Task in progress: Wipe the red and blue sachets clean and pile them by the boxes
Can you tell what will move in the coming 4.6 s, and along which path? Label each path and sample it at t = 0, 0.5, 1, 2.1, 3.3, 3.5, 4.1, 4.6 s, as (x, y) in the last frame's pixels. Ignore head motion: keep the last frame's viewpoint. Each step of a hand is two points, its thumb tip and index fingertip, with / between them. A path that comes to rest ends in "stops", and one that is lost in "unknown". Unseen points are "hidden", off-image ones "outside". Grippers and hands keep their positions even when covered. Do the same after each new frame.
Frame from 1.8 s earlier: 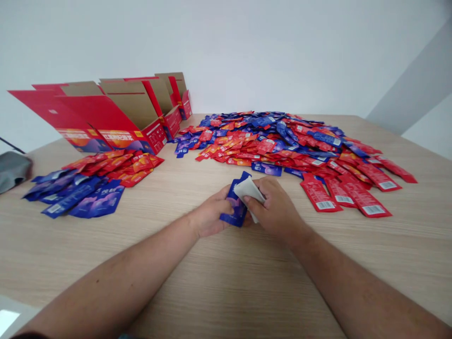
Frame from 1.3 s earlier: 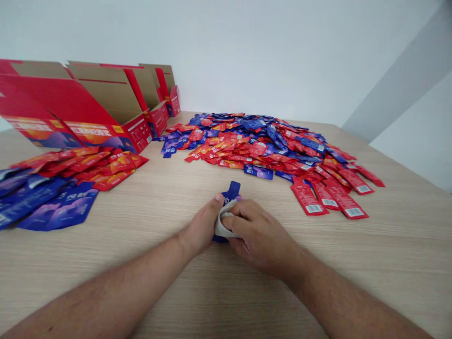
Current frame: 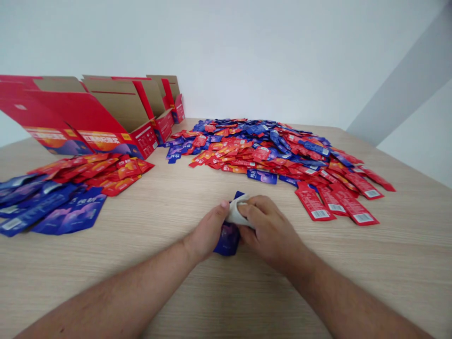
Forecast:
folded white wipe: (237, 212) (235, 219) (251, 198) (248, 199) (240, 209) (232, 222) (227, 228) (234, 220)
blue sachet: (230, 231) (228, 235) (233, 227) (232, 228) (228, 233) (225, 240) (223, 257) (225, 251)
left hand: (230, 199)/(244, 212) (231, 199)/(249, 201) (230, 199)/(249, 199) (229, 200)/(248, 200) (232, 201)/(248, 200) (235, 205)/(240, 209) (234, 211)/(242, 201) (232, 215)/(238, 197)
right hand: (242, 223)/(233, 218) (244, 221)/(234, 216) (249, 208)/(244, 201) (247, 210)/(243, 201) (239, 221)/(233, 213) (237, 227)/(228, 220) (232, 238)/(222, 233) (241, 229)/(229, 222)

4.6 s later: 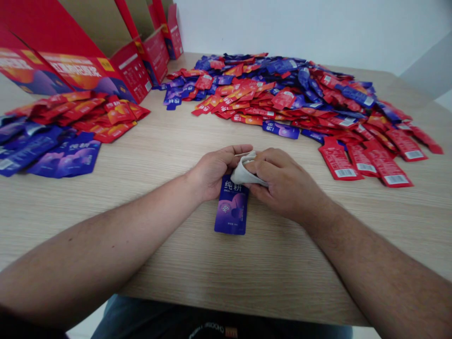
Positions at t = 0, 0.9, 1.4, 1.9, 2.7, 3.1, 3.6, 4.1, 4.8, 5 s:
folded white wipe: (244, 172) (225, 225) (229, 229) (245, 205) (235, 200) (240, 196) (261, 167) (261, 166) (279, 147) (266, 156)
blue sachet: (232, 202) (230, 195) (230, 197) (230, 204) (227, 219) (225, 232) (223, 236) (224, 216) (226, 187) (236, 178)
left hand: (243, 167)/(250, 148) (241, 174)/(243, 155) (241, 174)/(243, 154) (240, 174)/(241, 156) (242, 173)/(241, 156) (237, 164)/(241, 150) (258, 208)/(239, 187) (244, 200)/(246, 189) (237, 162)/(232, 166) (238, 152)/(235, 154)
right hand: (251, 181)/(239, 174) (238, 224)/(224, 229) (246, 228)/(231, 235) (259, 217)/(246, 217) (244, 210)/(232, 208) (246, 201)/(236, 196) (262, 174)/(255, 164) (260, 174)/(255, 164) (275, 154)/(274, 150) (265, 166)/(261, 159)

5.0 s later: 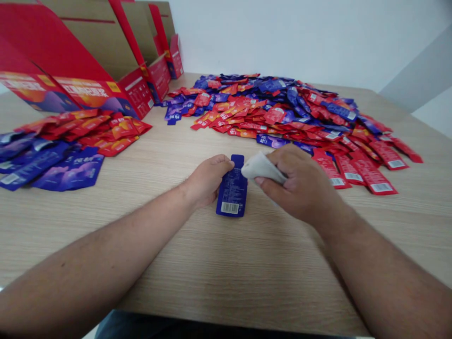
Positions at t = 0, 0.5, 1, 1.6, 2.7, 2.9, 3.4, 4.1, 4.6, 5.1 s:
folded white wipe: (259, 168) (247, 170) (225, 204) (224, 205) (237, 198) (243, 184) (239, 179) (231, 205) (232, 197) (240, 178)
blue sachet: (233, 188) (234, 191) (235, 176) (235, 174) (226, 176) (224, 174) (232, 187) (229, 182) (228, 179) (234, 192)
left hand: (234, 164)/(231, 166) (233, 155)/(251, 167) (232, 158)/(252, 164) (230, 156)/(250, 162) (226, 158)/(236, 152) (223, 154)/(233, 148) (228, 154)/(245, 160) (223, 152)/(243, 163) (223, 150)/(242, 162) (228, 152)/(251, 164)
right hand: (259, 177)/(255, 170) (245, 183)/(240, 174) (238, 202)/(227, 201) (235, 205)/(224, 204) (245, 201)/(237, 199) (245, 196)/(237, 191) (241, 193)/(233, 190) (243, 210)/(232, 211) (240, 207)/(230, 207) (240, 192)/(231, 187)

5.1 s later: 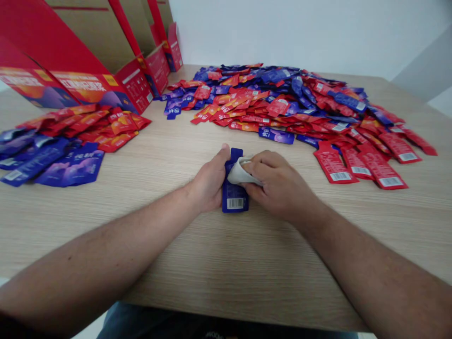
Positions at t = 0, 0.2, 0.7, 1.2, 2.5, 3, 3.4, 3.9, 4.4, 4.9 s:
folded white wipe: (241, 173) (232, 182) (245, 166) (240, 173) (234, 187) (258, 162) (253, 171) (252, 177) stops
blue sachet: (234, 187) (231, 195) (233, 196) (232, 196) (228, 216) (219, 199) (162, 161) outside hidden hidden
left hand: (229, 147)/(252, 159) (230, 148)/(253, 160) (235, 147)/(257, 169) (233, 144)/(257, 165) (238, 176)/(246, 161) (227, 166)/(227, 147) (155, 132)/(138, 118) outside outside (82, 118)/(75, 111)
right hand: (241, 188)/(231, 182) (241, 188)/(231, 184) (250, 171)/(243, 163) (245, 180)/(236, 175) (239, 195)/(230, 192) (257, 169)/(254, 157) (253, 177)/(249, 169) (250, 182)/(247, 174) (248, 185)/(247, 180) (248, 178)/(245, 175)

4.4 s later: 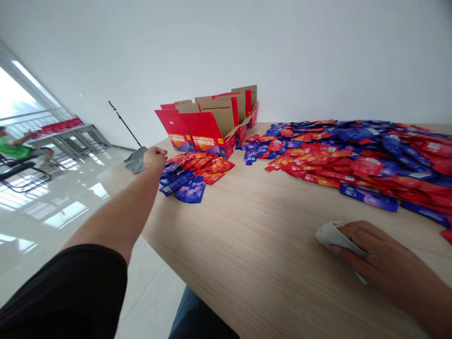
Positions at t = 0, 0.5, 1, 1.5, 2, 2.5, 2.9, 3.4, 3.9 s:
folded white wipe: (335, 238) (337, 235) (336, 240) (332, 240) (337, 246) (337, 251) (374, 306) (401, 233) (387, 218)
blue sachet: (369, 198) (369, 198) (369, 198) (380, 197) (361, 201) (376, 207) (349, 223) (326, 239) (332, 224)
left hand: (165, 159)/(165, 154) (213, 165)/(212, 161) (322, 195)/(335, 194) (371, 202)/(364, 192) (337, 197)/(335, 198) (371, 206)/(379, 201) (360, 246)/(364, 241) (333, 242)/(312, 216) (338, 231)/(333, 224)
right hand: (333, 244)/(328, 237) (333, 236)/(328, 231) (337, 242)/(333, 237) (337, 244)/(324, 230) (339, 252)/(335, 247) (343, 258)/(324, 241) (383, 321)/(364, 295) (395, 229)/(377, 211) (377, 218)/(373, 206)

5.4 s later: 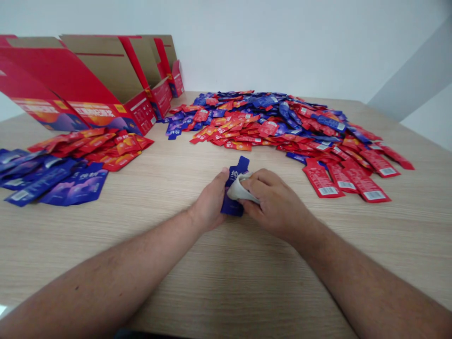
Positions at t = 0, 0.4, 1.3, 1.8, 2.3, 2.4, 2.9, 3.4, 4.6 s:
folded white wipe: (239, 189) (227, 212) (252, 174) (259, 169) (250, 177) (258, 170) (255, 172) (233, 198) (231, 202)
blue sachet: (234, 188) (234, 185) (237, 203) (237, 199) (236, 202) (237, 199) (237, 200) (232, 188) (231, 190)
left hand: (228, 169)/(250, 177) (229, 167)/(252, 175) (232, 169)/(254, 185) (231, 169)/(254, 186) (233, 167)/(253, 187) (232, 167)/(253, 185) (233, 168)/(255, 189) (231, 171)/(248, 175) (235, 175)/(247, 172)
right hand: (242, 204)/(234, 200) (239, 213)/(229, 213) (252, 183)/(248, 174) (253, 180)/(251, 170) (251, 183)/(248, 173) (252, 183)/(250, 172) (255, 178)/(252, 169) (240, 203)/(231, 195) (238, 214)/(229, 211)

